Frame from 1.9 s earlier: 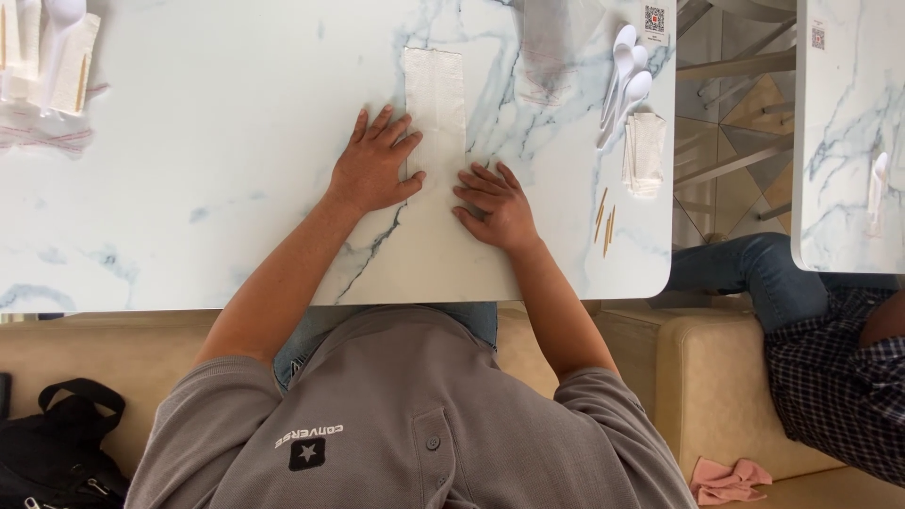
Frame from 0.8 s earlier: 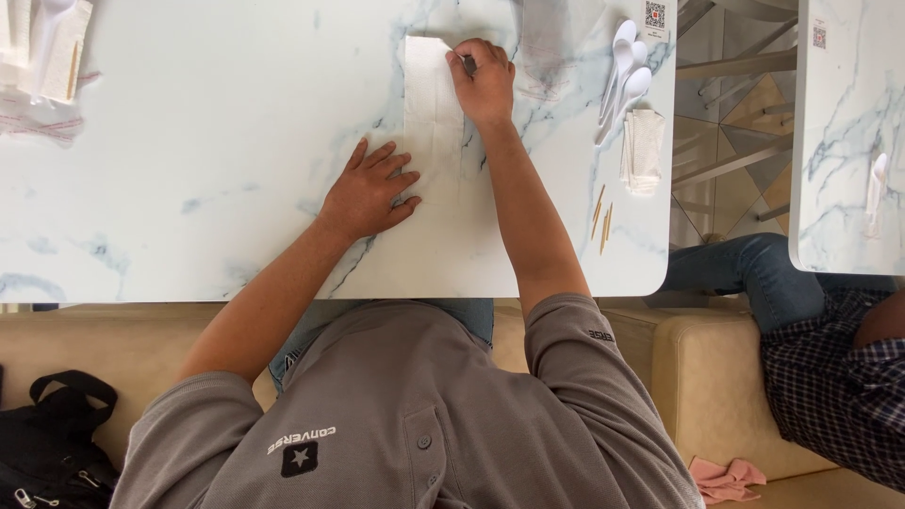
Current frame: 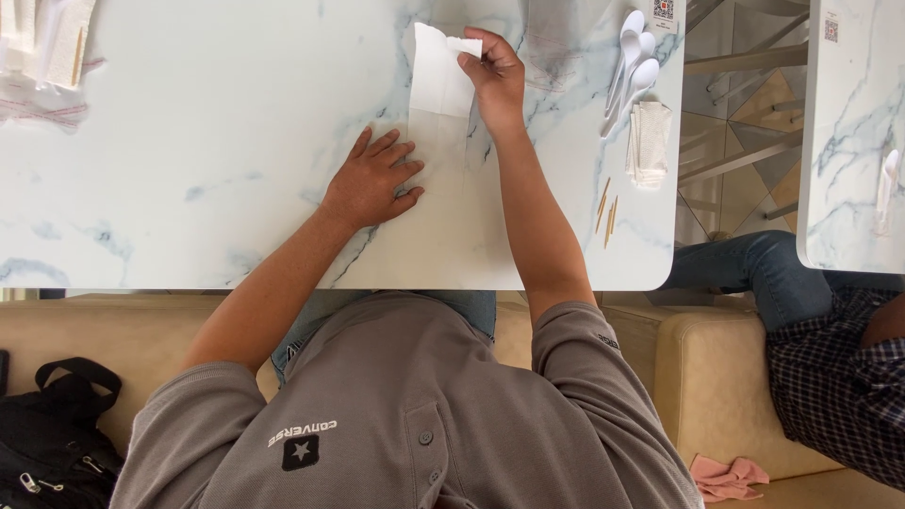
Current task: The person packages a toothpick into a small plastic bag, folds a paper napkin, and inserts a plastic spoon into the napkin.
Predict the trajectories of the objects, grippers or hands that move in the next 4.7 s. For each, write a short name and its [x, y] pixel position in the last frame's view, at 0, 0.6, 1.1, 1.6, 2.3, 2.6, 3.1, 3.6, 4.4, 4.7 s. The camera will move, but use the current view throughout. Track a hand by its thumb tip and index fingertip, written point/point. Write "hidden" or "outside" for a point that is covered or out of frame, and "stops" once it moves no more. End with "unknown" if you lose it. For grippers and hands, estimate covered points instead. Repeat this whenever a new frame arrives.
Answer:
white paper napkin: [440, 102] [437, 141] [433, 145] [437, 144] [436, 152] [438, 145] [436, 147] stops
left hand: [419, 188]/[420, 165] [417, 187]/[415, 166] [415, 174]/[408, 143] [427, 149]/[429, 121] [428, 151]/[423, 122] [434, 155]/[429, 120] [429, 159]/[427, 125] [423, 149]/[426, 135] [421, 152]/[424, 124] [423, 149]/[425, 124]
right hand: [460, 55]/[465, 32] [457, 167]/[455, 161] [450, 150]/[453, 131] [441, 147]/[455, 115] [451, 148]/[456, 121] [439, 153]/[447, 116] [439, 163]/[448, 128] [443, 173]/[442, 152] [446, 160]/[469, 125] [443, 173]/[450, 139]

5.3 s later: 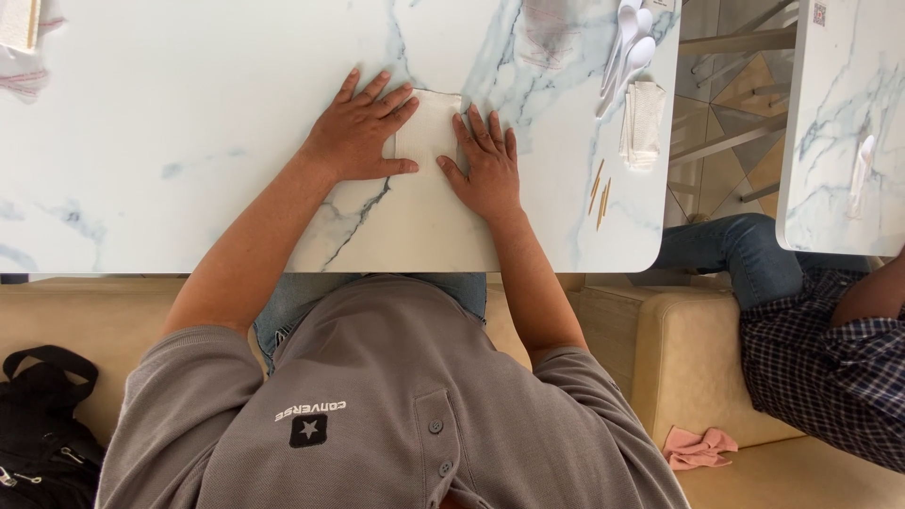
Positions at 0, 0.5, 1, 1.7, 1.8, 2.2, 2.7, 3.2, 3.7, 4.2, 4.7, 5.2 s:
white paper napkin: [428, 130] [426, 128] [419, 130] [426, 131] [425, 129] [426, 133] [426, 133] [426, 133] [441, 138] [440, 138] [451, 123] [444, 137]
left hand: [418, 168]/[416, 98] [418, 160]/[417, 98] [416, 163]/[416, 99] [419, 166]/[413, 97] [417, 159]/[410, 100] [408, 146]/[406, 105] [397, 98]/[390, 71] [401, 102]/[394, 103] [428, 121]/[416, 77] [435, 130]/[405, 72] [459, 131]/[448, 78] [427, 143]/[431, 122]
right hand: [442, 159]/[458, 115] [438, 153]/[444, 110] [422, 150]/[431, 87] [445, 161]/[455, 118] [444, 168]/[450, 124] [445, 169]/[451, 131] [446, 164]/[452, 124] [446, 164]/[449, 129] [447, 166]/[450, 130] [447, 166]/[451, 130] [447, 165]/[450, 128] [464, 149]/[462, 121]

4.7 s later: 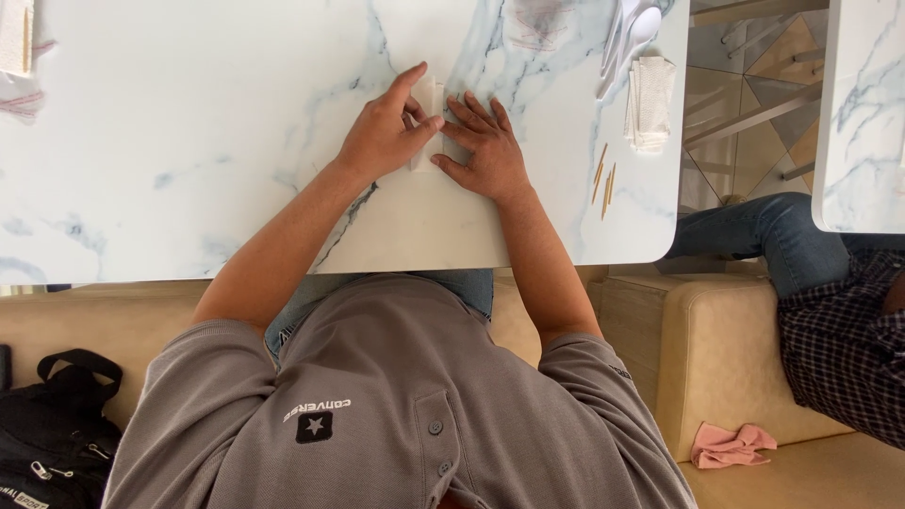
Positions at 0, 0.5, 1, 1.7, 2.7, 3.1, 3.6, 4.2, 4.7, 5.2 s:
white paper napkin: [428, 113] [427, 129] [419, 119] [409, 125] [411, 112] [413, 135] [432, 129] stops
small clear plastic bag: hidden hidden hidden hidden hidden hidden hidden outside outside [416, 38]
left hand: [438, 122]/[425, 67] [413, 136]/[417, 114] [422, 189]/[422, 164] [422, 190]/[420, 163] [423, 190]/[421, 167] [423, 191]/[424, 172] [420, 190]/[423, 165] [419, 191]/[420, 167] [421, 191]/[421, 167] [401, 158]/[393, 130]
right hand: [435, 158]/[435, 119] [450, 140]/[446, 111] [421, 164]/[420, 129] [415, 104]/[415, 73] [410, 161]/[407, 124] [414, 128]/[406, 95] [512, 58]/[525, 9] [549, 54]/[536, 36] [563, 15]/outside [411, 94]/[415, 84]

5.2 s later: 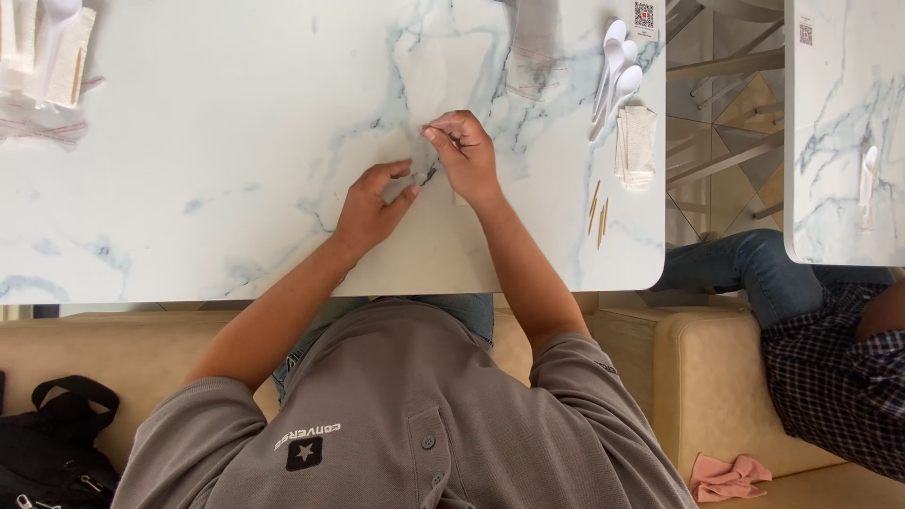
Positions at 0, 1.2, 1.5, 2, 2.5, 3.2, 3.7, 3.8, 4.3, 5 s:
white paper napkin: [458, 195] [458, 195] [458, 195] [458, 195] [458, 195] [458, 195] [458, 195] [458, 195] [461, 155] [460, 152]
small clear plastic bag: [436, 85] [408, 127] [385, 118] [377, 105] [379, 102] [417, 96] [423, 101] [417, 98] [410, 94] [422, 87]
left hand: [415, 189]/[409, 164] [395, 119]/[389, 108] [374, 153]/[361, 134] [396, 175]/[391, 159] [393, 174]/[398, 156] [391, 169]/[399, 157] [396, 163]/[401, 155] [395, 161]/[398, 159] [395, 157]/[392, 165] [404, 132]/[405, 144]
right hand: [429, 132]/[432, 123] [446, 168]/[445, 167] [413, 187]/[405, 185] [381, 216]/[390, 185] [385, 220]/[394, 183] [387, 219]/[402, 178] [384, 222]/[403, 185] [386, 224]/[405, 189] [458, 189]/[477, 167] [479, 184]/[476, 170]

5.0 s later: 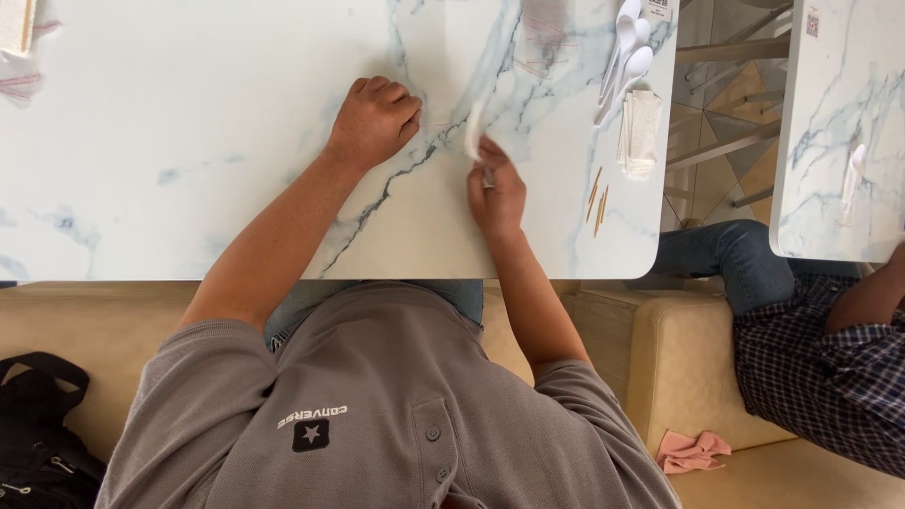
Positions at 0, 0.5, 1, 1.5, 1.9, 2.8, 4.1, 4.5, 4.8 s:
white paper napkin: [477, 139] [450, 143] [483, 139] [433, 131] [433, 139] [432, 125] [427, 116] [430, 112] [432, 104]
left hand: [404, 105]/[404, 119] [410, 100]/[406, 117] [411, 108]/[409, 119] [407, 106]/[412, 115] [412, 103]/[406, 119] [418, 107]/[406, 122] [416, 113]/[406, 83] [421, 119]/[411, 75] [420, 116]/[410, 95]
right hand: [481, 167]/[479, 152] [475, 158]/[457, 146] [495, 163]/[498, 139] [452, 168]/[429, 130] [442, 175]/[431, 135] [442, 152]/[429, 129] [433, 151]/[428, 135] [437, 146]/[432, 130] [440, 138]/[435, 124]

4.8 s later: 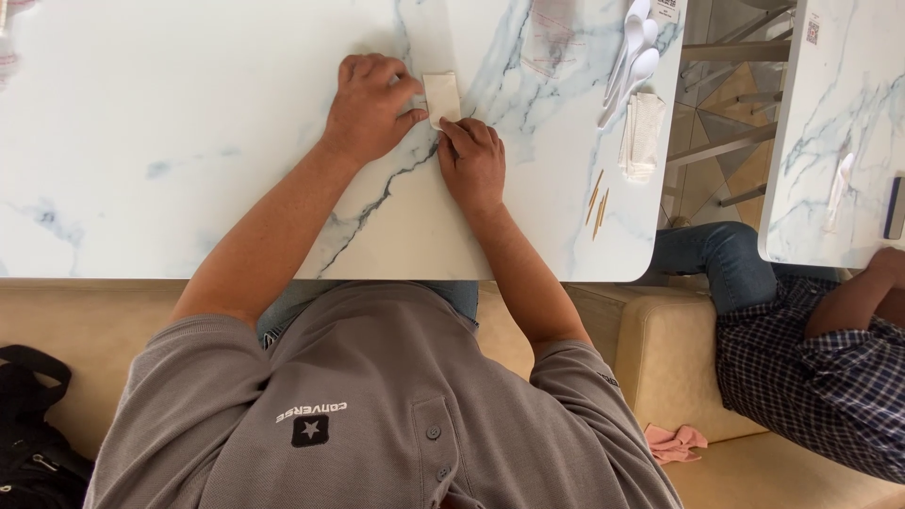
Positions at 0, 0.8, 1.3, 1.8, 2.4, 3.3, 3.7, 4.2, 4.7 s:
white paper napkin: [443, 105] [441, 116] [437, 104] [438, 90] [442, 76] [443, 68] [442, 60] stops
left hand: [426, 114]/[417, 91] [421, 114]/[418, 117] [419, 119]/[422, 113] [419, 116]/[421, 116] [421, 120]/[421, 117] [421, 118]/[417, 120] [421, 118]/[416, 123] [418, 117]/[422, 114] [422, 102]/[426, 87]
right hand: [445, 136]/[441, 122] [435, 136]/[445, 114] [434, 151]/[443, 120] [435, 138]/[443, 110] stops

